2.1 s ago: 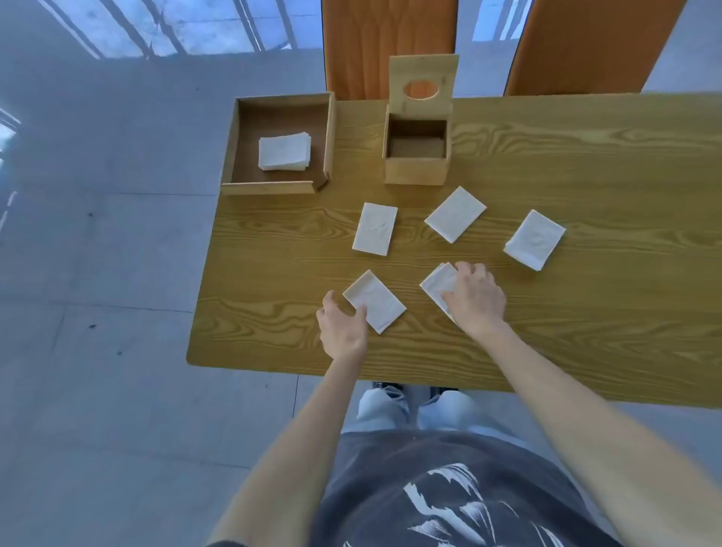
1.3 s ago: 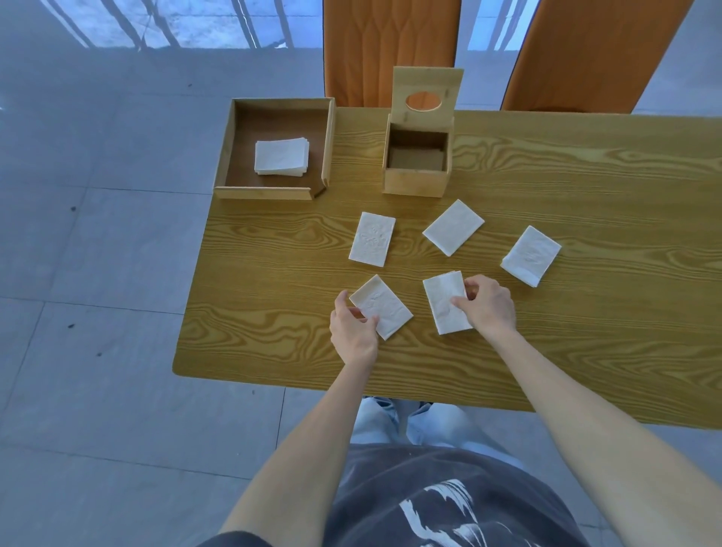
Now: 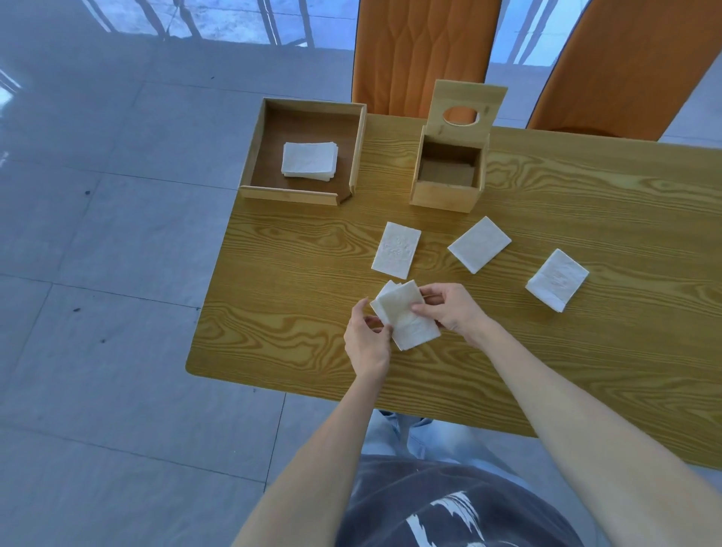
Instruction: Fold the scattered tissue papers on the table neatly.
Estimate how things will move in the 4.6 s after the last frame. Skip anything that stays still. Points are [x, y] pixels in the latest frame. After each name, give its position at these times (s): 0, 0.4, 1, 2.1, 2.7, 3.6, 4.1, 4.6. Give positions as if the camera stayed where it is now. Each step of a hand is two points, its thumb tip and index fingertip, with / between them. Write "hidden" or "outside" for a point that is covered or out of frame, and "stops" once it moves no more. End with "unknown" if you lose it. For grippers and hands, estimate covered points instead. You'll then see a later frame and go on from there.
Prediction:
white folded tissue: [408, 315] [401, 316] [404, 313] [384, 308] hidden hidden hidden hidden
white folded tissue: [396, 249] [396, 249] [395, 249] [410, 305] [426, 305] [420, 291] [421, 291] [421, 306]
white folded tissue: [479, 245] [479, 245] [479, 245] [479, 245] [479, 245] [476, 238] [476, 238] [431, 275]
left hand: [391, 325]/[366, 299] [384, 313]/[373, 306] [394, 314]/[376, 316] [380, 313]/[385, 314] [410, 300]/[400, 297] [407, 284]/[400, 284] [407, 284]/[401, 285] [395, 302]/[410, 314]
right hand: [412, 310]/[412, 295] [400, 310]/[402, 297] [404, 252]/[424, 255] [423, 307]/[418, 303] [463, 275]/[472, 278] [475, 247]/[493, 257] [482, 252]/[486, 251] [448, 289]/[450, 280]

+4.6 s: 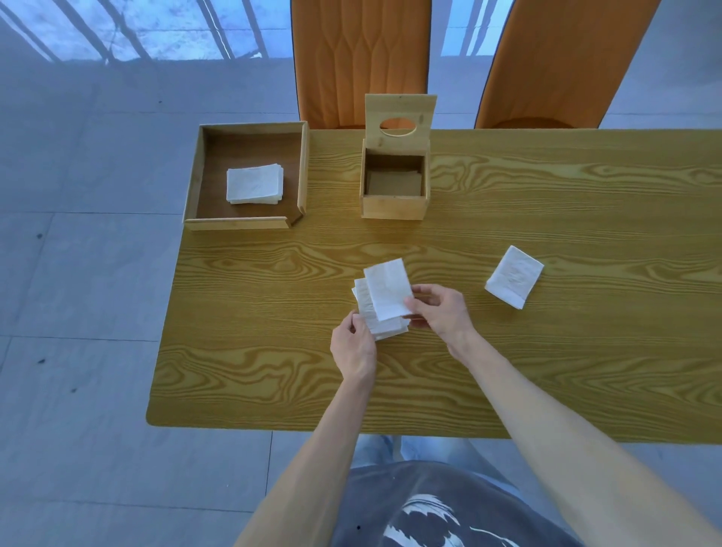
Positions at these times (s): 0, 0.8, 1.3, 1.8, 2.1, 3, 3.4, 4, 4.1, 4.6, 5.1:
white folded tissue: [389, 289] [383, 305] [387, 304] [387, 305] [387, 305] hidden hidden hidden hidden hidden hidden
white folded tissue: [514, 276] [514, 276] [516, 273] [508, 272] [446, 260] [385, 303] [384, 303] [382, 301] [380, 303] [362, 285] [378, 279]
left hand: [355, 321]/[370, 333] [376, 321]/[374, 317] [376, 315]/[366, 316] [377, 316]/[367, 317] [373, 315]/[366, 317] [375, 315]/[370, 320] [372, 315]/[370, 319] [371, 316]/[368, 318] [372, 315]/[368, 318] [364, 273]/[337, 257] [367, 267]/[360, 257]
right hand: [406, 302]/[409, 292] [409, 303]/[409, 324] [514, 282]/[529, 285] [512, 287]/[517, 289] [461, 271]/[464, 268] [400, 306]/[410, 300] [379, 267]/[385, 261] [380, 300]/[393, 297] [377, 302]/[392, 289] [375, 293]/[374, 278] [401, 291]/[394, 269]

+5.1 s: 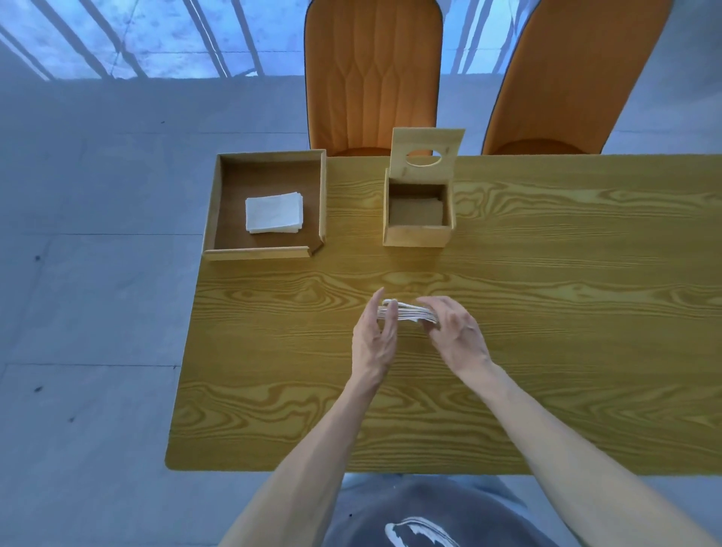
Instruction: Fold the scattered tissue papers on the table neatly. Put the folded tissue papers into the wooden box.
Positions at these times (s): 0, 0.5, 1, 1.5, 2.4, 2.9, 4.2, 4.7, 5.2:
white folded tissue: [407, 312] [411, 307] [425, 191] [420, 210] [412, 208] stops
left hand: [396, 300]/[386, 288] [418, 304]/[405, 293] [411, 185]/[405, 175] [407, 194]/[396, 196] [380, 186]/[362, 183] [280, 197]/[263, 191] [256, 212]/[239, 210] [262, 217]/[253, 217] [260, 220]/[259, 195]
right hand: [429, 322]/[420, 300] [434, 311]/[422, 298] [449, 184]/[445, 174] [438, 188]/[435, 192] [432, 177]/[432, 184] [335, 187]/[342, 171] [291, 206]/[300, 211] [295, 211]/[299, 215] [284, 211]/[283, 196]

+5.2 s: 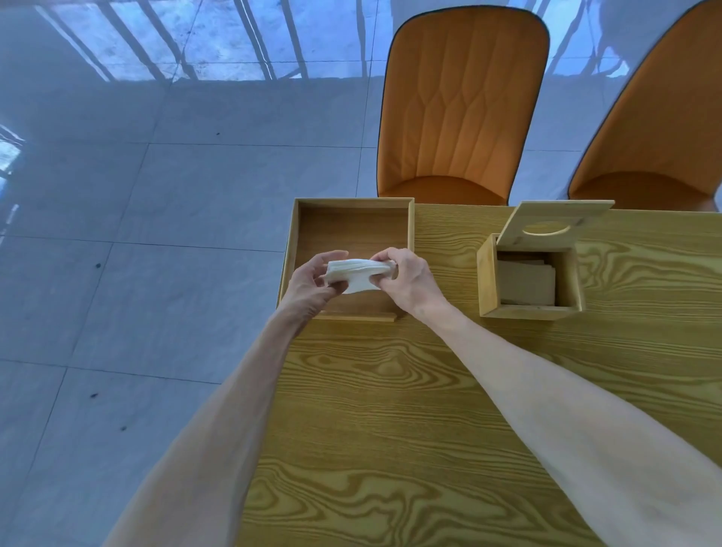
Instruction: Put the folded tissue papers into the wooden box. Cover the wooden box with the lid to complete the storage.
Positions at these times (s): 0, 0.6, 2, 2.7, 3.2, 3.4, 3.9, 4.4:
stack of white tissues: [359, 274] [364, 280] [541, 284] [527, 282] [527, 282] [527, 282] [527, 282] hidden
wooden box lid with oval hole: [549, 224] [549, 224] [549, 224] [549, 224] [549, 224] [548, 229] [553, 256] [548, 276]
left hand: [349, 286]/[348, 257] [349, 280]/[346, 272] [526, 270]/[517, 265] [515, 262]/[485, 247] [519, 190]/[525, 199] [532, 198]/[528, 208] [538, 263]/[523, 258] [523, 301]/[504, 282]
right hand: [375, 277]/[374, 259] [387, 280]/[379, 263] [576, 280]/[574, 265] [558, 273]/[585, 254] [651, 179]/[612, 190] [633, 184]/[597, 199] [612, 254]/[602, 251] [584, 294]/[595, 281]

